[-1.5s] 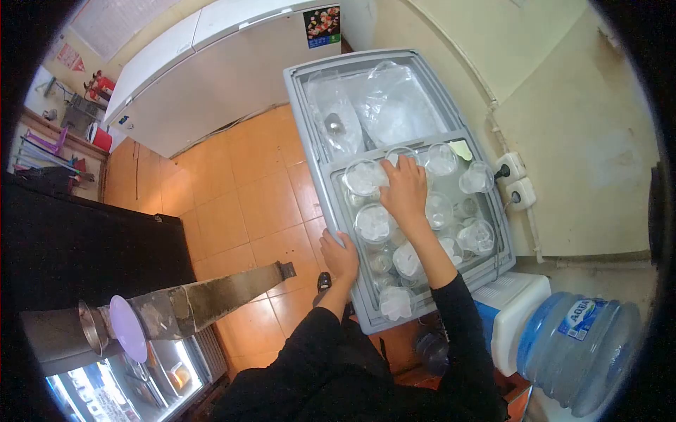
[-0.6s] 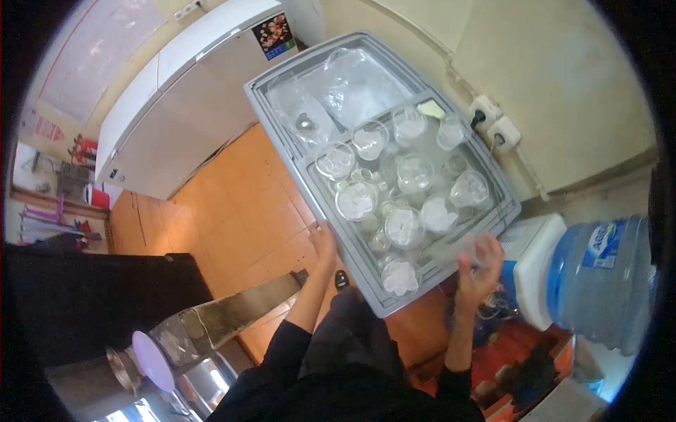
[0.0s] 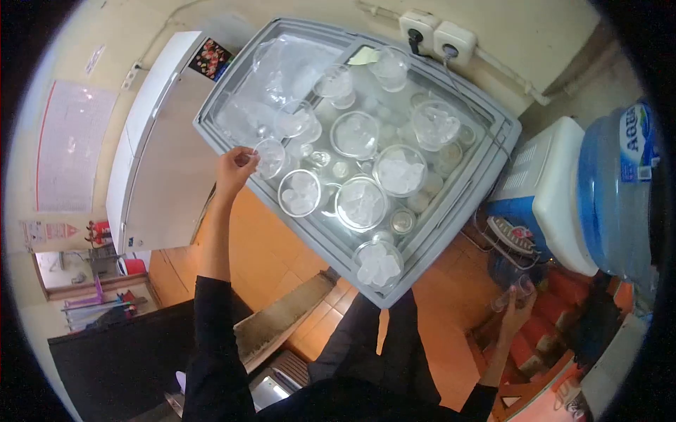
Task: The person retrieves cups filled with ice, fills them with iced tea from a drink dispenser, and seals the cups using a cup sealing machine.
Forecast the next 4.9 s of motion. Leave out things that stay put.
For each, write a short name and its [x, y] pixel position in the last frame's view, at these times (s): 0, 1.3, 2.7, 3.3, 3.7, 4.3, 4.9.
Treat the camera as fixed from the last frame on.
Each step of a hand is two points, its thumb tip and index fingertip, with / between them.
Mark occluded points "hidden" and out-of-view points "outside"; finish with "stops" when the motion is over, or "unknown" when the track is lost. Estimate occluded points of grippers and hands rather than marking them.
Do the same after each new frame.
small clear plastic pouring cup: [514, 292] [529, 267] [527, 254] [529, 256] [536, 254] [525, 260] [428, 244]
left hand: [256, 156]/[255, 153] [267, 185]/[272, 191] [260, 189]/[261, 199] [260, 184]/[261, 193] [261, 174]/[263, 180] [264, 178]/[248, 202] [263, 183]/[250, 202]
right hand: [515, 287]/[525, 283] [528, 256]/[538, 259] [534, 249]/[534, 256] [534, 248]/[541, 251] [534, 244]/[545, 249] [524, 257]/[537, 255] [419, 245]/[442, 216]

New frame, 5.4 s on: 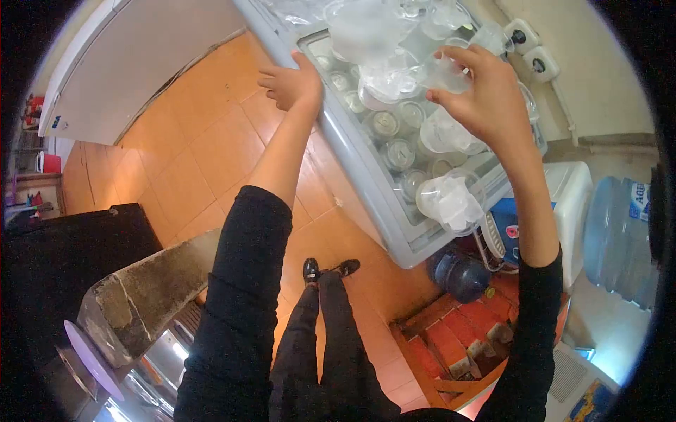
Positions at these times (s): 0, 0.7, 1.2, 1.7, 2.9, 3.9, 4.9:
small clear plastic pouring cup: [446, 72] [414, 63] [549, 221] [433, 357] hidden outside outside
clear plastic cup with ice: [387, 76] [387, 76] [387, 76] [387, 76] [419, 237] outside outside
clear plastic cup with ice: [451, 202] [451, 202] [451, 202] [451, 202] [447, 201] outside outside
left hand: [296, 55]/[257, 74] [296, 55]/[258, 74] [297, 53]/[254, 71] [296, 48]/[264, 69] [391, 284]/[456, 226] outside outside
right hand: [440, 91]/[448, 57] [435, 76]/[411, 43] [538, 211]/[562, 208] [430, 354]/[437, 352] [462, 243]/[479, 196] outside outside

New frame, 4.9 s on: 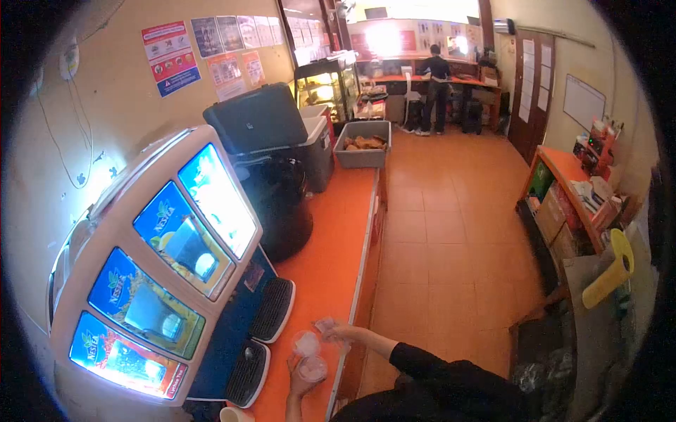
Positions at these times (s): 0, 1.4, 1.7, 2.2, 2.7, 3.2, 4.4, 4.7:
small clear plastic pouring cup: [326, 328] [402, 285] [409, 286] [387, 294] [370, 311] [371, 314] [337, 296] [268, 308]
clear plastic cup with ice: [312, 369] [296, 376] stops
left hand: [325, 376]/[300, 355] [311, 372]/[290, 382] [312, 372]/[292, 381] [311, 375]/[290, 383] [313, 371]/[290, 385] [312, 372]/[289, 387] [318, 380]/[290, 385] [318, 398]/[292, 397]
right hand: [324, 338]/[320, 331] [400, 291]/[401, 282] [406, 291]/[406, 282] [386, 298]/[385, 286] [369, 311]/[367, 299] [370, 318]/[367, 308] [332, 299]/[332, 288] [265, 311]/[264, 294]

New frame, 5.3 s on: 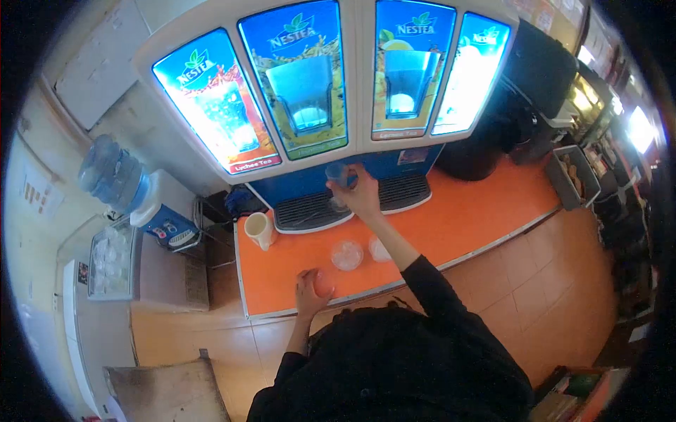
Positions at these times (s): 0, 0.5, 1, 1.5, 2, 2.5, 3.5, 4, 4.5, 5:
small clear plastic pouring cup: [338, 183] [325, 178] [324, 179] [324, 178] [324, 178] [324, 177] [327, 192] [337, 237] stops
clear plastic cup with ice: [346, 255] [346, 255] [346, 255] [346, 255] [346, 255] [346, 255] [345, 255] [319, 261] stops
left hand: [332, 288]/[315, 271] [330, 289]/[315, 272] [329, 288]/[315, 272] [328, 288]/[314, 273] [328, 288]/[314, 273] [328, 288]/[314, 273] [355, 268]/[334, 244] [332, 270]/[310, 250] stops
right hand: [330, 185]/[348, 170] [309, 171]/[326, 156] [310, 169]/[327, 153] [309, 171]/[326, 155] [310, 171]/[327, 155] [309, 171]/[325, 157] [322, 199]/[335, 182] [338, 252]/[329, 233] [337, 249]/[323, 241] [331, 249]/[320, 240]

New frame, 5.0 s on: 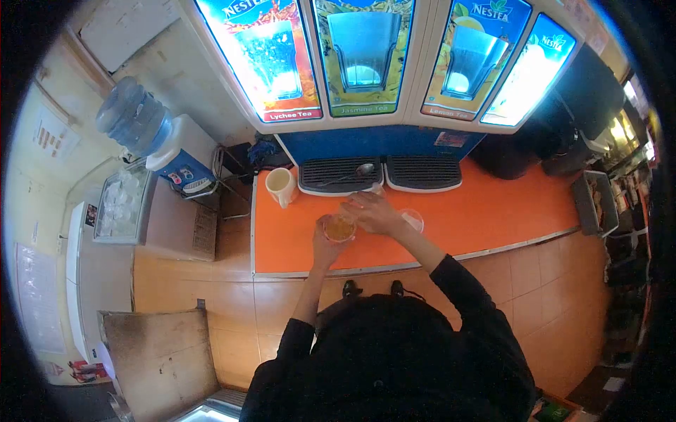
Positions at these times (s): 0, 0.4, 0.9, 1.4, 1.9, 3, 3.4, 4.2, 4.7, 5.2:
small clear plastic pouring cup: [361, 206] [353, 174] [364, 142] [364, 140] [363, 138] [363, 138] [363, 141] [369, 208] [369, 209] [373, 198]
clear plastic cup with ice: [338, 228] [327, 230] [294, 231] stops
clear plastic cup with ice: [410, 223] [410, 223] [410, 223] [410, 223] [397, 230] [352, 233] [349, 231] stops
left hand: [353, 239]/[330, 217] [342, 238]/[318, 221] [310, 238]/[283, 222] [378, 261]/[360, 230] [420, 233]/[403, 202] [366, 240]/[330, 214] [364, 239]/[332, 213] [362, 238]/[340, 213] [363, 238]/[340, 214] [359, 242]/[340, 223]
right hand: [355, 217]/[345, 206] [348, 184]/[358, 164] [352, 134]/[367, 129] [348, 132]/[361, 126] [349, 131]/[362, 127] [348, 132]/[364, 122] [349, 138]/[365, 125] [369, 222]/[360, 204] [368, 218]/[357, 205] [369, 214]/[354, 203]

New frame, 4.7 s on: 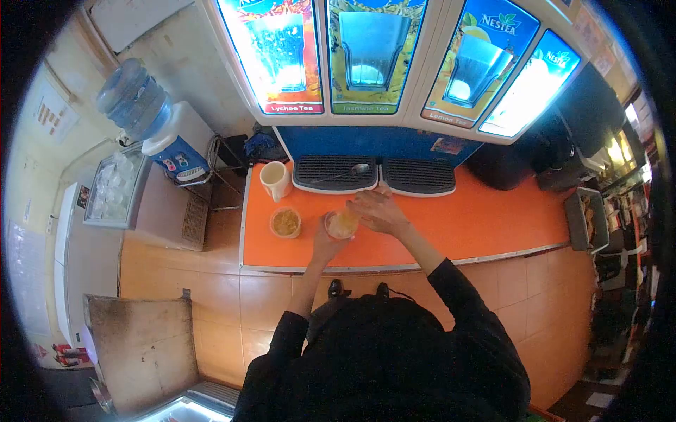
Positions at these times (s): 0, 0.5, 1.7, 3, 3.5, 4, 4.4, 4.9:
small clear plastic pouring cup: [361, 208] [366, 198] [361, 142] [361, 204] [358, 200] [337, 150] stops
left hand: [353, 236]/[332, 212] [349, 241]/[331, 220] [343, 249]/[328, 228] [344, 250]/[328, 227] [328, 258]/[317, 238] [288, 241]/[259, 220] [299, 232]/[276, 205] [298, 230]/[284, 210]
right hand: [360, 217]/[350, 203] [361, 213]/[347, 201] [348, 137]/[365, 129] [364, 212]/[349, 201] [359, 212]/[351, 193] [327, 157]/[343, 139] [329, 165]/[344, 147] [330, 231]/[334, 213]

